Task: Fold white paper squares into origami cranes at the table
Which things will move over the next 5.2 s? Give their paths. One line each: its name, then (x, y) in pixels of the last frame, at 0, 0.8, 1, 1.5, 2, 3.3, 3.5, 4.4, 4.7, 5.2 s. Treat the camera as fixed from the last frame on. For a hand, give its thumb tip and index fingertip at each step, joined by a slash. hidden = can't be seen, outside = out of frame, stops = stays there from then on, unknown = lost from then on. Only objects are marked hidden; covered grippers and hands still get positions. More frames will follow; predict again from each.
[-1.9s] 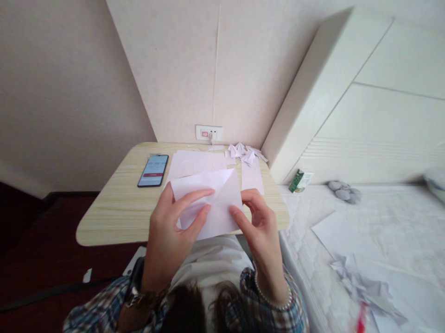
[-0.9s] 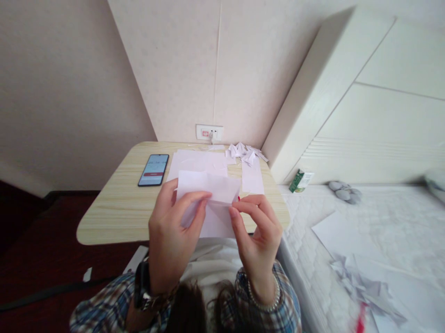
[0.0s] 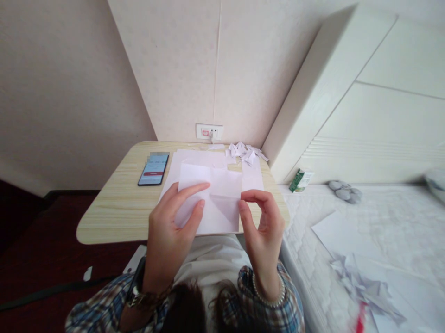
creased white paper square: (210, 196) (213, 200) (214, 201) (228, 212) (214, 232) (217, 251) (217, 238) (218, 227) stops
left hand: (202, 199)/(208, 187) (195, 196)/(202, 188) (190, 195)/(201, 186) (210, 207)/(215, 203) (208, 201)/(203, 215) (221, 220)/(216, 204) (220, 214)/(212, 204) (210, 201)/(205, 217) (212, 204)/(209, 208) (208, 200)/(206, 210)
right hand: (242, 202)/(242, 198) (250, 201)/(238, 196) (250, 204)/(238, 194) (255, 197)/(249, 196) (245, 208)/(240, 206) (231, 203)/(232, 209) (235, 203)/(237, 204) (236, 205)/(233, 204) (238, 204)/(244, 218) (237, 204)/(242, 217)

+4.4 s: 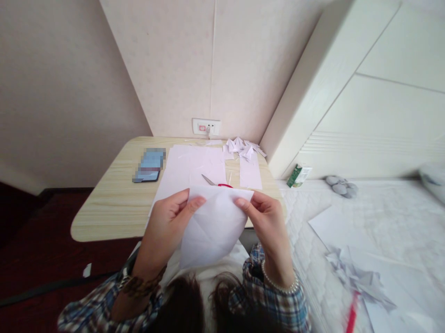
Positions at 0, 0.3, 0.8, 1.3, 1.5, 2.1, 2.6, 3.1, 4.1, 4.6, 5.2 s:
creased white paper square: (214, 222) (215, 223) (212, 223) (214, 224) (214, 224) (212, 212) (216, 214) (215, 215) (218, 210) (211, 227) (200, 223)
left hand: (206, 196)/(201, 212) (208, 200)/(206, 203) (204, 195)/(203, 206) (208, 198)/(208, 194) (207, 198)/(209, 193) (204, 199)/(203, 204) (207, 204)/(208, 214) (198, 206)/(216, 207) (206, 211)/(220, 207) (214, 211)/(215, 209) (177, 195)/(186, 195)
right hand: (232, 200)/(229, 199) (235, 199)/(241, 213) (234, 199)/(239, 212) (235, 199)/(244, 213) (235, 199)/(244, 213) (237, 197)/(238, 202) (221, 197)/(223, 205) (218, 213)/(212, 217) (225, 219)/(214, 224) (227, 201)/(224, 210) (251, 194)/(248, 191)

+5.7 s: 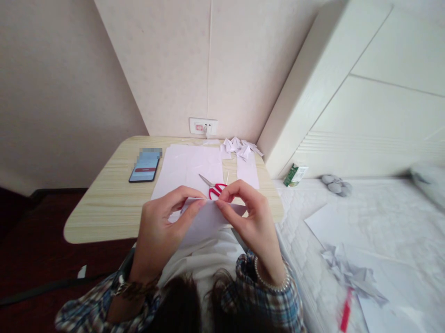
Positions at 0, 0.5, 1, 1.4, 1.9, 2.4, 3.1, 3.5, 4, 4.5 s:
creased white paper square: (207, 217) (192, 219) (211, 213) (221, 209) (210, 213) (207, 200) (207, 201) (209, 209) (207, 205) (209, 202)
left hand: (205, 200)/(206, 205) (176, 188)/(176, 192) (209, 201)/(213, 201) (168, 185)/(172, 181) (202, 195)/(205, 191) (185, 191)/(198, 189) (184, 189)/(197, 198) (181, 183)/(194, 187) (192, 189)/(183, 163) (197, 193)/(193, 165)
right hand: (215, 201)/(218, 203) (246, 195)/(249, 192) (219, 201)/(222, 205) (248, 196)/(252, 203) (224, 220)/(232, 178) (240, 193)/(248, 186) (231, 211)/(243, 183) (232, 205)/(233, 205) (240, 210)/(215, 207) (236, 205)/(225, 206)

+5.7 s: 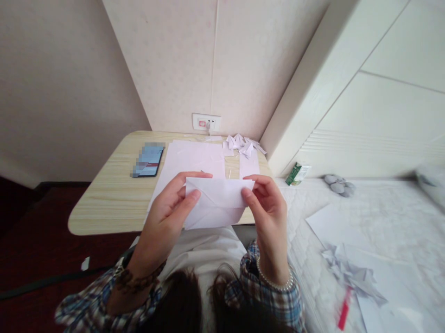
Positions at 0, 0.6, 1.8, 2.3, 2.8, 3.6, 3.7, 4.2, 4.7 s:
creased white paper square: (217, 201) (209, 203) (214, 184) (217, 193) (214, 195) (220, 201) (219, 203) (220, 195) (219, 191)
left hand: (204, 189)/(208, 179) (197, 185)/(200, 177) (203, 200)/(195, 177) (212, 204)/(215, 186) (217, 213)/(218, 187) (211, 209)/(220, 197) (212, 210)/(222, 198) (196, 190)/(196, 193) (203, 191)/(206, 193)
right hand: (242, 189)/(247, 178) (233, 203)/(234, 196) (255, 186)/(238, 195) (236, 191)/(244, 178) (230, 192)/(226, 193) (229, 196)/(237, 177) (229, 197)/(232, 188) (241, 189)/(242, 189) (237, 189)/(237, 189)

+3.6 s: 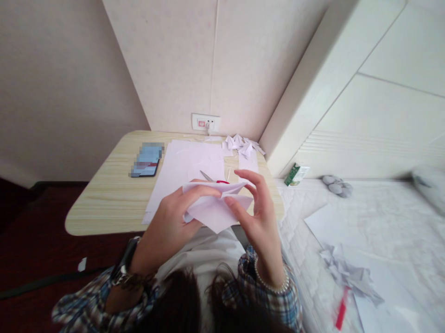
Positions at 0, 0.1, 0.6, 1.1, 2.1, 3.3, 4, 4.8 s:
creased white paper square: (219, 202) (218, 204) (219, 196) (218, 191) (213, 207) (210, 210) stops
left hand: (210, 210)/(219, 198) (211, 211)/(221, 199) (195, 190)/(196, 193) (202, 192)/(205, 193) (206, 197)/(213, 196) (209, 214)/(211, 196) (208, 217)/(214, 204) (209, 213)/(207, 211)
right hand: (228, 196)/(236, 177) (228, 197)/(232, 189) (240, 189)/(241, 189) (236, 189)/(236, 189) (219, 200)/(218, 201) (216, 207)/(216, 210) (214, 222)/(214, 204) (221, 212)/(224, 203)

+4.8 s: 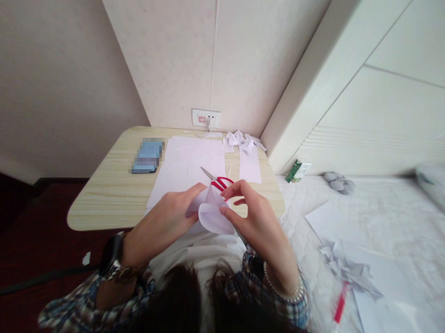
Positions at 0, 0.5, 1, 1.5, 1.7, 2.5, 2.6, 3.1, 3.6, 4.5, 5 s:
creased white paper square: (211, 207) (212, 208) (211, 208) (208, 213) (205, 210) (199, 164) (199, 160) (196, 157) (194, 160) stops
left hand: (210, 209)/(207, 207) (202, 208)/(209, 201) (204, 208)/(210, 203) (206, 210)/(206, 198) (206, 206)/(204, 197) (200, 162)/(198, 154) (199, 160)/(198, 153) (197, 156)/(196, 155) (196, 158)/(194, 156) (196, 159)/(196, 159) (196, 159)/(196, 160)
right hand: (221, 207)/(225, 199) (220, 203)/(221, 206) (219, 204)/(219, 204) (219, 201)/(220, 205) (217, 198)/(217, 199) (207, 156)/(209, 159) (206, 153)/(208, 156) (203, 150)/(203, 151) (201, 151)/(203, 153) (200, 154)/(203, 155) (200, 155)/(202, 158)

